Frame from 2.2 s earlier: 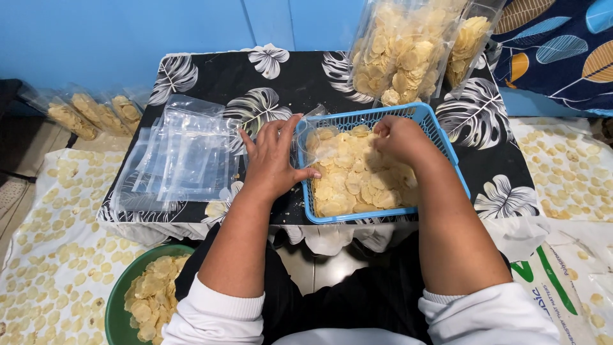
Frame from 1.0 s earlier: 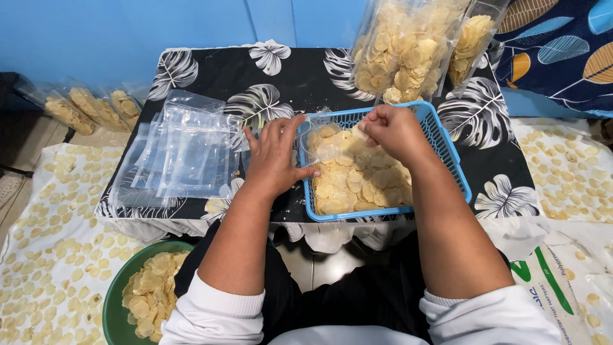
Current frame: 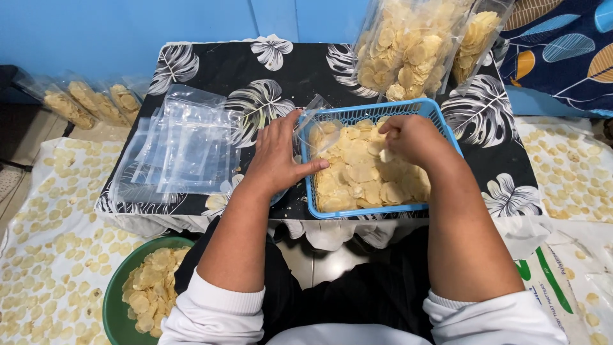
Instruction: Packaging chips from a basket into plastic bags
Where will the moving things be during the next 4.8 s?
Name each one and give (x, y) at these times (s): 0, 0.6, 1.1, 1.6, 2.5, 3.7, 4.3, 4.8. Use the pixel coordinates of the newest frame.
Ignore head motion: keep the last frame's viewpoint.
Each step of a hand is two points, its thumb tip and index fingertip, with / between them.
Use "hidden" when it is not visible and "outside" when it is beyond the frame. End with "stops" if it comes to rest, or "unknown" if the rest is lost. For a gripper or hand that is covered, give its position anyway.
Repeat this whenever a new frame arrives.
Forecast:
round yellow chip: (386, 153) (362, 123) hidden hidden hidden hidden hidden hidden
left hand: (330, 160)/(298, 111) (317, 168)/(306, 112) (319, 169)/(302, 112) (320, 170)/(303, 111) (320, 171)/(302, 112) stops
right hand: (395, 144)/(384, 136) (373, 109)/(374, 98) (377, 162)/(370, 158) (375, 134)/(375, 134) (364, 156)/(358, 152) (355, 132)/(341, 116) (362, 156)/(348, 152) (374, 129)/(374, 130)

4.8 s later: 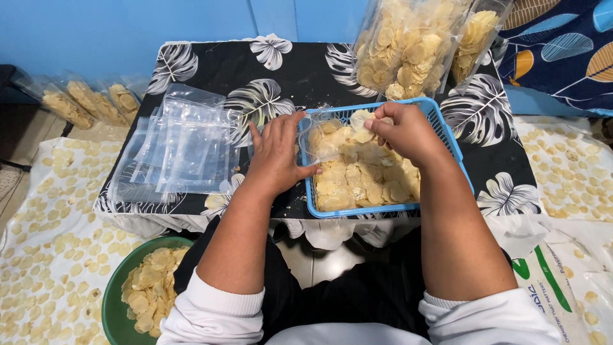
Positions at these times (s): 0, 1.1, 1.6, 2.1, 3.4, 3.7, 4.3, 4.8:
clear plastic zip pouch: (308, 138) (311, 139) (286, 117) (298, 124) (309, 140) stops
round yellow chip: hidden hidden hidden hidden hidden hidden (365, 129) (350, 118)
left hand: (315, 172)/(302, 112) (318, 172)/(304, 112) (307, 148)/(270, 92) (311, 159)/(282, 98) (319, 174)/(306, 113) stops
right hand: (373, 127)/(372, 128) (353, 132)/(336, 106) (386, 152)/(375, 147) (374, 150)/(366, 150) (346, 134)/(339, 121) (376, 162)/(369, 150) (380, 133)/(374, 133) (352, 120)/(350, 108)

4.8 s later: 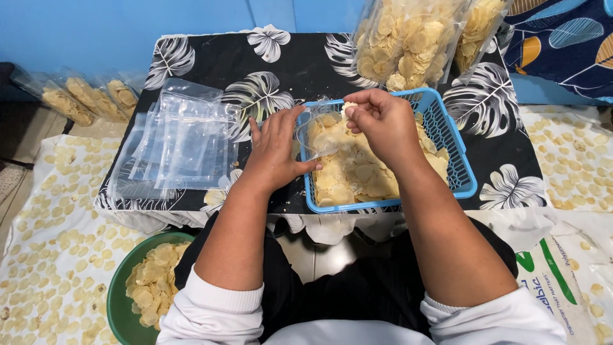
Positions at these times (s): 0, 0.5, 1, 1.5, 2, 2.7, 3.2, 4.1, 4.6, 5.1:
round yellow chip: hidden hidden hidden hidden hidden (373, 129) (340, 115) hidden hidden hidden
right hand: (351, 113)/(349, 100) (373, 154)/(363, 149) (373, 144)/(369, 146) (353, 126)/(344, 117) (366, 148)/(360, 127) (379, 122)/(378, 116) (342, 117)/(344, 114) (385, 162)/(378, 147) (366, 122)/(365, 112) (339, 123)/(338, 116)

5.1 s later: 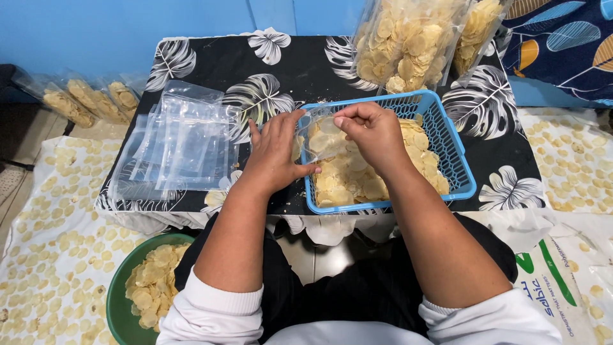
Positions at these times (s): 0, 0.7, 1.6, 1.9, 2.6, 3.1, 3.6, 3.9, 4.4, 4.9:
clear plastic zip pouch: (307, 137) (308, 137) (308, 137) (308, 138) (299, 131) (250, 109) (266, 107) (289, 119) (305, 135) (306, 134)
left hand: (316, 172)/(302, 110) (316, 173)/(302, 111) (315, 173)/(302, 111) (317, 173)/(302, 111) (314, 164)/(292, 105) (279, 117)/(224, 90) (292, 121)/(244, 95) (308, 149)/(275, 104) (311, 171)/(298, 116) (315, 172)/(297, 110)
right hand: (339, 124)/(338, 117) (363, 162)/(358, 156) (372, 155)/(372, 152) (367, 167)/(365, 162) (367, 120)/(361, 115) (371, 144)/(366, 140) (372, 148)/(368, 143) (366, 158)/(360, 152) (374, 113)/(375, 104) (370, 135)/(363, 134)

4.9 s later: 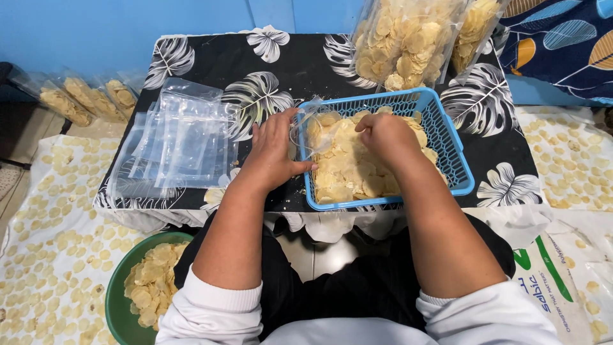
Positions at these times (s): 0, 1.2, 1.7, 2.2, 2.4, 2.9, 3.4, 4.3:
right hand: (368, 133)/(361, 132) (367, 113)/(367, 111) (377, 149)/(369, 137) (381, 126)/(378, 117) (382, 122)/(379, 119) (381, 116)/(375, 106) (361, 118)/(356, 110) (373, 139)/(377, 139)

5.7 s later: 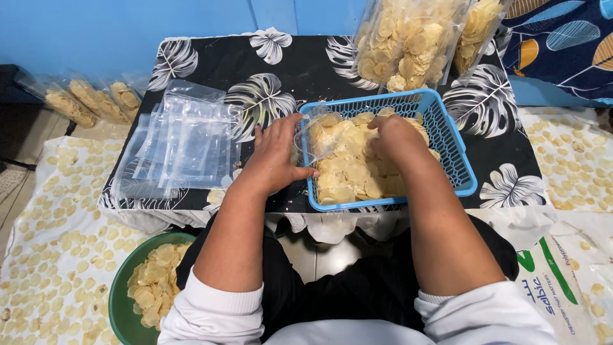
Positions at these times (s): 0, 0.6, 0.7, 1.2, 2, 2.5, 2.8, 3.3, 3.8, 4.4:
round yellow chip: hidden (366, 127) (354, 121) (341, 114) hidden hidden hidden hidden hidden hidden
right hand: (376, 146)/(371, 132) (375, 126)/(371, 121) (364, 123)/(360, 115) (352, 119)/(348, 108) (387, 135)/(380, 130) (381, 152)/(377, 145) (396, 131)/(392, 123) (376, 154)/(376, 139) (386, 129)/(378, 125) (337, 133)/(327, 128)

